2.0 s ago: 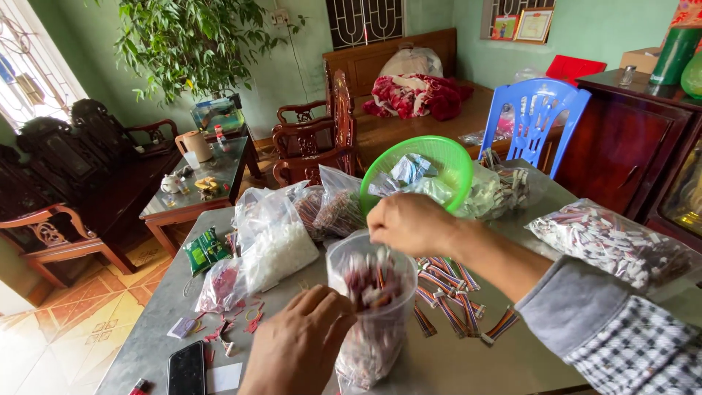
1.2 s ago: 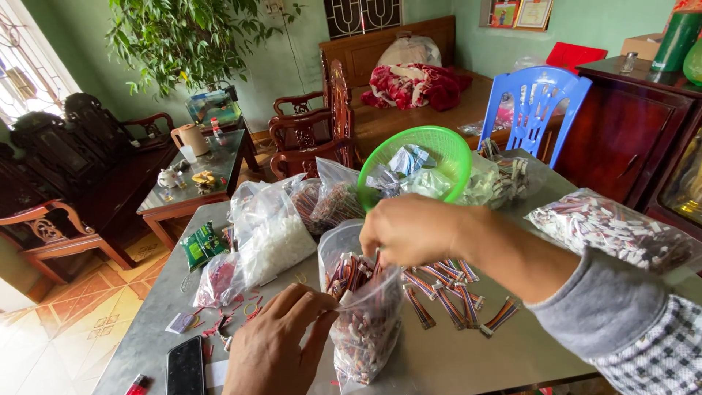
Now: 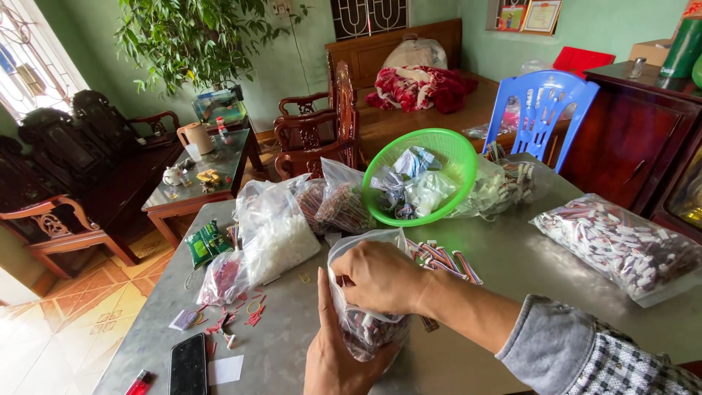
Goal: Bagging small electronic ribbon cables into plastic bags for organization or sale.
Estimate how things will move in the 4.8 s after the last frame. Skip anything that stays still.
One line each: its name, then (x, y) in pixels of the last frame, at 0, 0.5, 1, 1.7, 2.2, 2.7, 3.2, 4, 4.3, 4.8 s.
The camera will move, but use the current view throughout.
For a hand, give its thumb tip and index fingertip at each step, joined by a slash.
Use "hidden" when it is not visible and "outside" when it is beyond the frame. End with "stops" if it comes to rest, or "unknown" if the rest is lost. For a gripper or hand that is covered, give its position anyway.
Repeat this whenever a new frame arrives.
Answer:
clear zip bag of ribbon cables: (371, 316) (374, 310) (362, 308) (355, 300) (356, 300) (343, 295) (339, 294) (338, 293) (337, 292) (351, 298)
bunch of ribbon cables with white connectors: (468, 297) (468, 297) (468, 297) (468, 297) (468, 297) (468, 297) (448, 289) (438, 259) (439, 245) (391, 201)
left hand: (395, 345)/(318, 274) (391, 345)/(321, 272) (381, 341)/(314, 264) (343, 323)/(306, 267) (309, 308)/(313, 259) (373, 353)/(311, 302) (367, 343)/(317, 299) (365, 341)/(313, 306) (362, 339)/(314, 304) (369, 350)/(328, 303)
right hand: (351, 288)/(362, 285) (345, 259)/(345, 267) (335, 288)/(343, 284) (457, 236)/(488, 258) (508, 296)/(525, 313) (518, 299)/(524, 301) (467, 302)/(429, 282) (439, 271)/(450, 266) (454, 252)/(454, 249) (412, 209)/(416, 218)

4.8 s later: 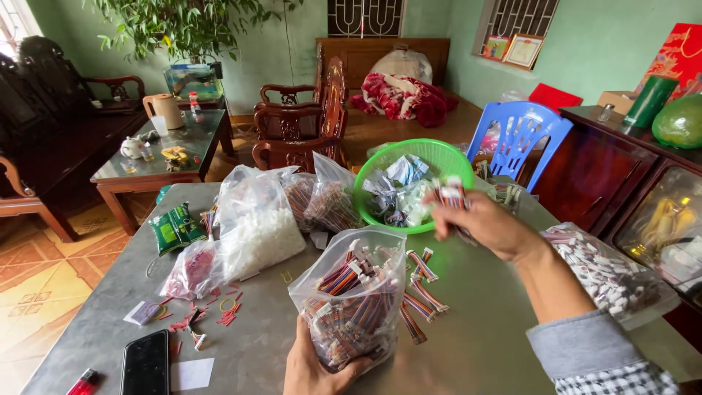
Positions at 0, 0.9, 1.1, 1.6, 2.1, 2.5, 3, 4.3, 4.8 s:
clear zip bag of ribbon cables: (350, 302) (350, 310) (343, 301) (327, 294) (329, 295) (328, 294) (328, 294) (327, 287) (326, 287)
bunch of ribbon cables with white connectors: (453, 205) (361, 277) hidden hidden hidden hidden hidden hidden hidden
bunch of ribbon cables with white connectors: (419, 294) (419, 294) (419, 294) (414, 289) (411, 287) (408, 284) (402, 290) (421, 293) (411, 297)
left hand: (368, 359)/(323, 305) (370, 357)/(323, 307) (356, 354)/(314, 315) (348, 346)/(298, 301) (345, 345)/(300, 306) (348, 346)/(299, 304) (347, 344)/(300, 302) stops
right hand: (430, 215)/(432, 225) (368, 283)/(350, 284) (383, 199)/(397, 214) (413, 266)/(432, 259) (412, 248)/(419, 247) (384, 254)/(395, 259) (385, 265)/(378, 257) (406, 301)/(436, 283) (415, 311)/(424, 302)

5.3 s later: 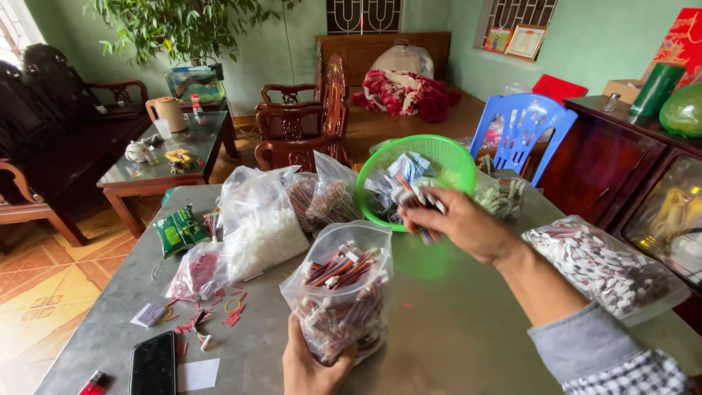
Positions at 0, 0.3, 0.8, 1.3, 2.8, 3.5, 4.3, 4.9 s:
clear zip bag of ribbon cables: (341, 294) (344, 303) (343, 305) (366, 316) (416, 338) (406, 335) (406, 338) (399, 341)
bunch of ribbon cables with white connectors: (421, 204) (344, 247) (348, 269) hidden hidden hidden hidden hidden
left hand: (352, 347)/(312, 309) (353, 350)/(315, 306) (354, 353)/(313, 305) (324, 314)/(321, 279) (364, 311)/(362, 312) (353, 307)/(350, 308) (342, 302)/(343, 303) (337, 307)/(340, 310)
right hand: (406, 213)/(401, 216) (343, 267)/(345, 269) (364, 280)/(338, 237) (408, 239)/(419, 256) (420, 271)/(416, 279) (440, 301)/(436, 308) (387, 292)/(392, 297) (415, 310)/(409, 310)

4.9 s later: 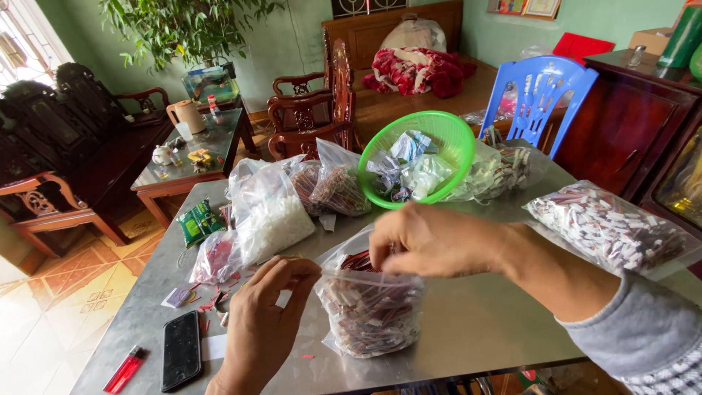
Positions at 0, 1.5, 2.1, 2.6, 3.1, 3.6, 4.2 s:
clear zip bag of ribbon cables: (371, 302) (374, 306) (373, 314) stops
left hand: (313, 275)/(315, 277) (315, 275)/(322, 272) (325, 282)/(325, 282) (325, 282)/(325, 281) (327, 280)/(328, 279) (329, 280)/(331, 284) (335, 283)/(336, 279)
right hand: (385, 274)/(382, 275) (345, 251)/(357, 249) (341, 278)/(346, 278) (343, 274)/(347, 275) (343, 275)/(348, 278) (348, 269)/(357, 271) (345, 280)/(352, 283)

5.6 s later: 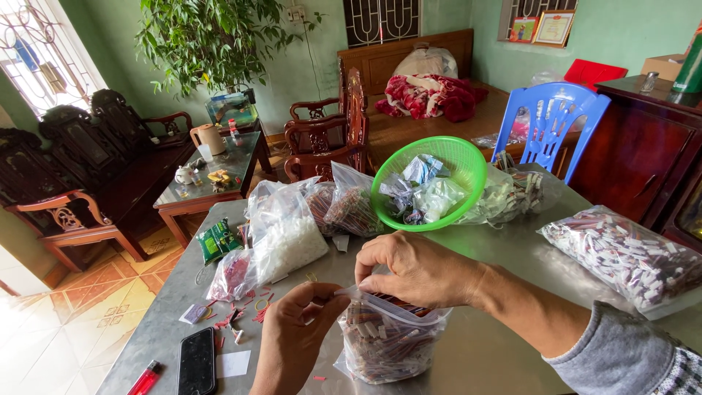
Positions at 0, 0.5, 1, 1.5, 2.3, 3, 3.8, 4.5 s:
left hand: (346, 301)/(345, 302) (341, 297)/(344, 297) (343, 297)/(346, 298) (339, 296)/(341, 299) (349, 297)/(352, 303) (364, 297)/(366, 298) stops
right hand: (363, 287)/(369, 292) (347, 304)/(364, 295) (360, 294)/(368, 299) (365, 296)/(366, 296) (368, 288)/(371, 295) (370, 294)/(379, 296) (378, 294)/(373, 295) (370, 294)/(372, 295)

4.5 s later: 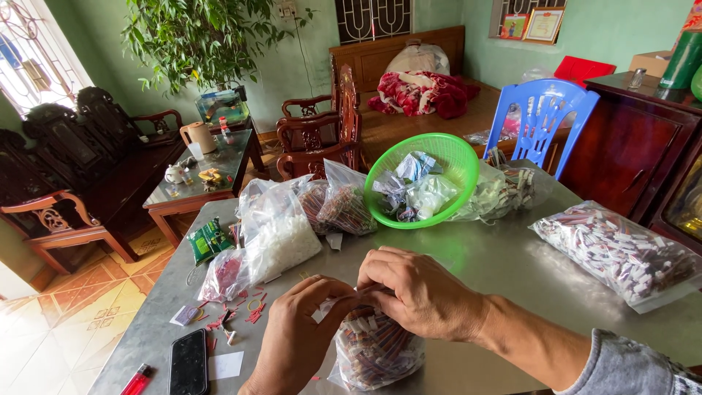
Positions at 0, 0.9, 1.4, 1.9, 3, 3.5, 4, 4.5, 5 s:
clear zip bag of ribbon cables: (376, 340) (377, 341) (377, 338) (377, 337) (382, 337) (385, 339) (388, 342) (390, 344) (388, 338)
left hand: (358, 300)/(356, 298) (357, 292)/(358, 298) (357, 291)/(356, 294) (376, 301)/(361, 288) (373, 292)/(369, 300) (378, 296)/(377, 294) (378, 297)/(374, 301) (375, 294)/(373, 301) (378, 292)/(374, 292)
right hand: (363, 292)/(365, 294) (378, 287)/(369, 287) (381, 288)/(379, 291) (385, 289)/(380, 283) (390, 302)/(393, 293) (397, 294)/(395, 292) (401, 297)/(392, 294) (398, 300)/(397, 289) (415, 279)/(414, 280)

